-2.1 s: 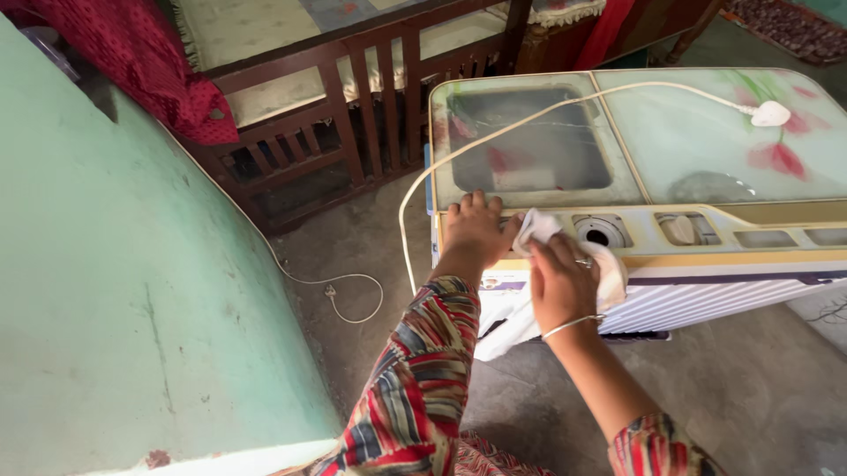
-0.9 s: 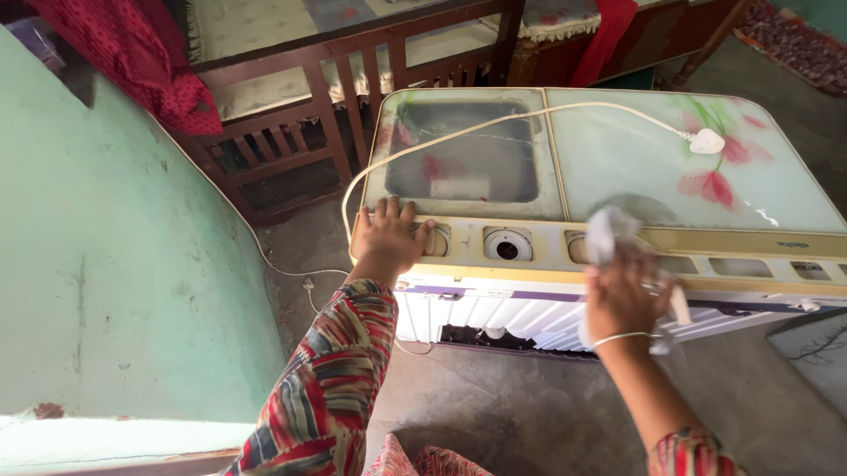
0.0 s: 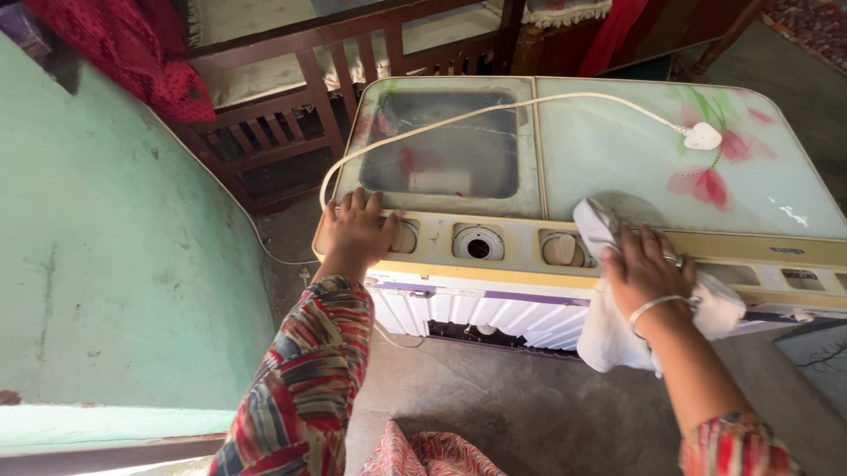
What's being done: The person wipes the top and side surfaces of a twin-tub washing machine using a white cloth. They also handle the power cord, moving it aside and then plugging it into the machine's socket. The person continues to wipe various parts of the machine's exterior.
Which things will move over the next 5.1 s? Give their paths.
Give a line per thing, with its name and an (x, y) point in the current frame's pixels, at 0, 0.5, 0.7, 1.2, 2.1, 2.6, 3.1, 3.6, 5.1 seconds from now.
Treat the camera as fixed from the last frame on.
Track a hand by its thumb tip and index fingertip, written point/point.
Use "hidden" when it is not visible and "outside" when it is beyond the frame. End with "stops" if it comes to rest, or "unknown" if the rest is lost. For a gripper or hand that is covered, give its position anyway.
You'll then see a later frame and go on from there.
white cloth: (635, 294) (561, 290) (623, 283) (535, 282) (560, 220) (534, 174) (553, 170) stops
white power cord with plug: (450, 120) (450, 120) (450, 120) (450, 120) (450, 120) (449, 134) (453, 174) (527, 238) (437, 304)
left hand: (397, 213)/(377, 191) (396, 213)/(378, 195) (395, 213)/(376, 195) (387, 212)/(371, 197) (383, 205)/(361, 173) (378, 169)/(368, 146) (358, 185)/(367, 181) (340, 248)/(345, 238) (395, 331)/(397, 311)
right hand: (610, 252)/(627, 223) (541, 262)/(550, 228) (629, 243)/(658, 211) (524, 266)/(535, 230) (590, 148)/(603, 131) (580, 151)/(600, 136) (487, 113)/(478, 127) (673, 154)/(658, 153) (419, 326)/(424, 320)

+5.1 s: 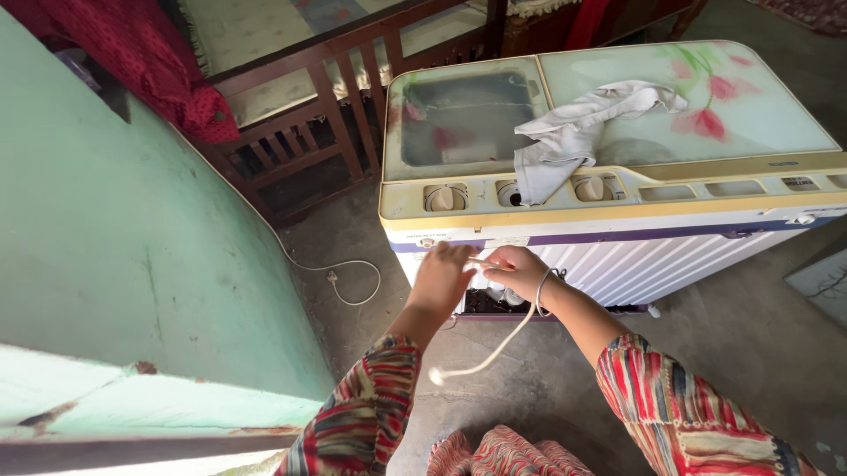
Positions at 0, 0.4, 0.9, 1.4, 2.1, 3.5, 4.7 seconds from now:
left hand: (472, 272)/(472, 255) (453, 280)/(449, 260) (470, 279)/(461, 256) (476, 277)/(475, 259) (468, 261)/(467, 268) (481, 270)/(489, 284) (485, 268)/(494, 276)
right hand: (487, 272)/(488, 269) (501, 254)/(511, 258) (499, 253)/(511, 260) (497, 252)/(511, 264) (489, 262)/(494, 271) (482, 255)/(506, 263) (498, 258)/(491, 263)

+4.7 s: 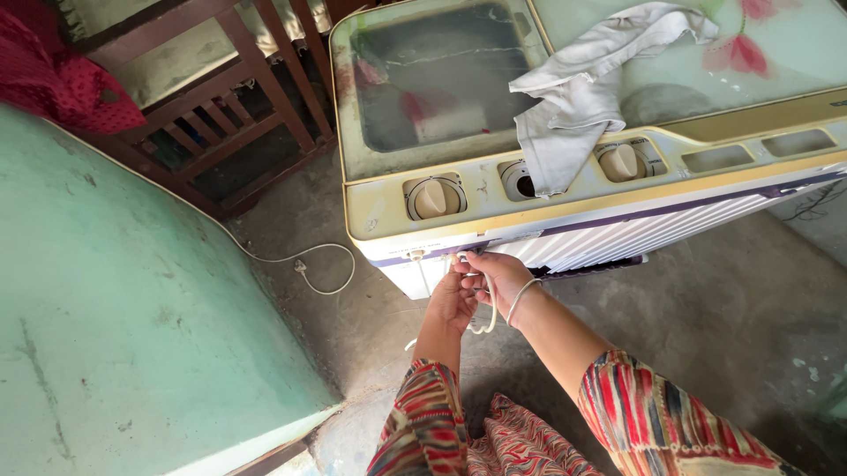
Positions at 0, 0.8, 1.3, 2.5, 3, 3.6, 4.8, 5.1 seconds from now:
white power cord with plug: (466, 263) (464, 255) (461, 251) (455, 253) (457, 262) (650, 259) (637, 229) (637, 229)
left hand: (454, 259)/(465, 267) (447, 267)/(449, 256) (448, 261)/(449, 251) (445, 276)/(444, 253) (436, 295)/(424, 274) (648, 266)/(660, 240) (712, 215)/(721, 208) (729, 216)/(737, 208)
right hand: (471, 255)/(462, 260) (465, 244)/(458, 255) (473, 246)/(471, 256) (465, 254)/(474, 261) (475, 277)/(485, 285) (711, 260)/(720, 258) (717, 226)/(739, 202) (712, 217)/(719, 206)

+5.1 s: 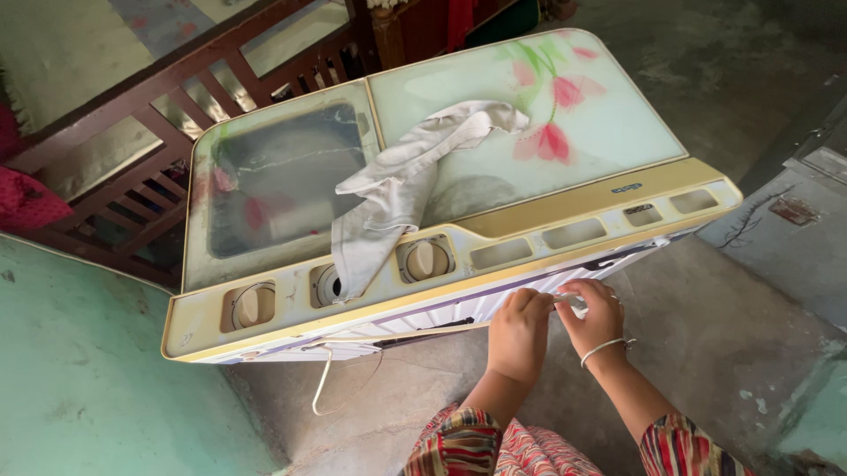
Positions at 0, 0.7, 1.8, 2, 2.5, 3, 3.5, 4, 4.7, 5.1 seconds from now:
white power cord with plug: (476, 323) (344, 362) (329, 342) (329, 344) (379, 351) (467, 337) (496, 317) (499, 303) (503, 300) (509, 305)
left hand: (546, 312)/(552, 304) (336, 389)/(325, 376) (323, 347)/(328, 344) (314, 357)/(321, 347) (346, 351)/(354, 350) (473, 349)/(485, 332) (492, 330)/(496, 308) (576, 299)/(570, 284) (596, 286)/(587, 284) (601, 275)/(593, 275)
right hand: (562, 301)/(565, 289) (356, 365)/(362, 362) (319, 342)/(333, 351) (321, 348)/(335, 355) (414, 367)/(413, 357) (552, 331)/(557, 329) (624, 300)/(636, 299) (611, 274)/(623, 276) (599, 274)/(605, 273) (587, 292)/(607, 279)

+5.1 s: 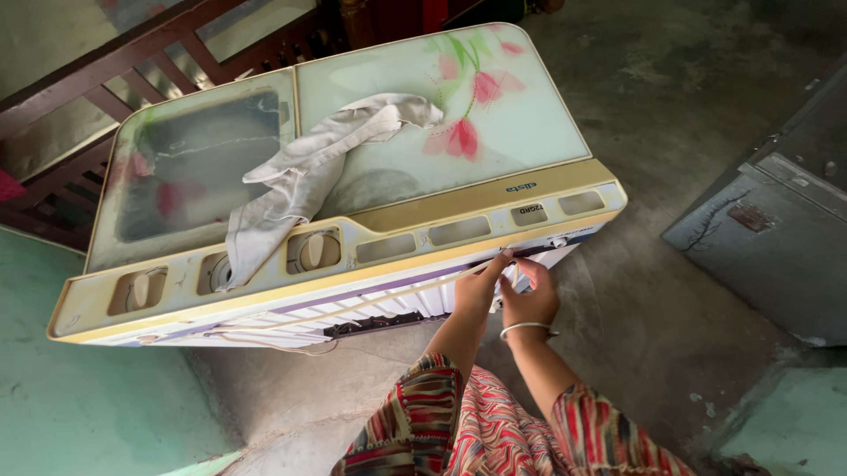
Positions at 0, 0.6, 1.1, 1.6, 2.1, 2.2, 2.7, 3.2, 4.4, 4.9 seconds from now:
white power cord with plug: (421, 288) (421, 300) (422, 296) (421, 296) (422, 295) (420, 296) (419, 296) (416, 294) (404, 288) (408, 290)
left hand: (505, 257)/(505, 259) (500, 262)/(503, 264) (502, 266)/(505, 268) (498, 265)/(501, 272) (498, 268)/(503, 275) (497, 268)/(502, 275) (497, 270)/(503, 278) (496, 268)/(498, 274) stops
right hand: (500, 276)/(520, 263) (499, 273)/(519, 269) (502, 272)/(521, 267) (503, 273)/(521, 272) (501, 274)/(525, 273) (502, 274)/(528, 270) (500, 272)/(520, 277) (503, 276)/(520, 268) (500, 270)/(511, 278) (502, 273)/(509, 286)

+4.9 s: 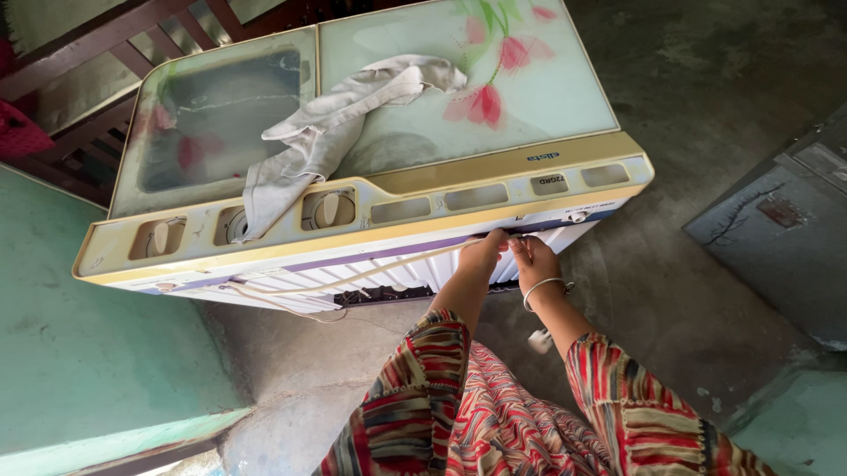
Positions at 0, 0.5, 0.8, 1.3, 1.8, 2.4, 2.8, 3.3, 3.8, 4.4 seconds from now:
white cloth: (326, 128) (326, 128) (326, 128) (326, 128) (326, 128) (322, 113) (458, 190) (636, 295) (549, 232) (557, 287)
white power cord with plug: (417, 258) (414, 257) (407, 268) (394, 268) (392, 267) (498, 266) stops
left hand: (502, 233)/(504, 238) (517, 268)/(500, 270) (477, 270)/(473, 242) (439, 261)/(442, 257) (437, 255)/(435, 249) (319, 144)/(316, 136) (475, 221)/(482, 215) (538, 187)/(534, 146) (557, 177)/(544, 123) (554, 177)/(543, 121)
right hand: (512, 239)/(517, 253) (527, 251)/(530, 255) (532, 257)/(535, 256) (533, 254)/(537, 253) (549, 255)/(557, 242) (427, 147)/(430, 138) (508, 166)/(486, 170) (635, 297)/(643, 297) (559, 221)/(571, 213) (599, 255)/(589, 256)

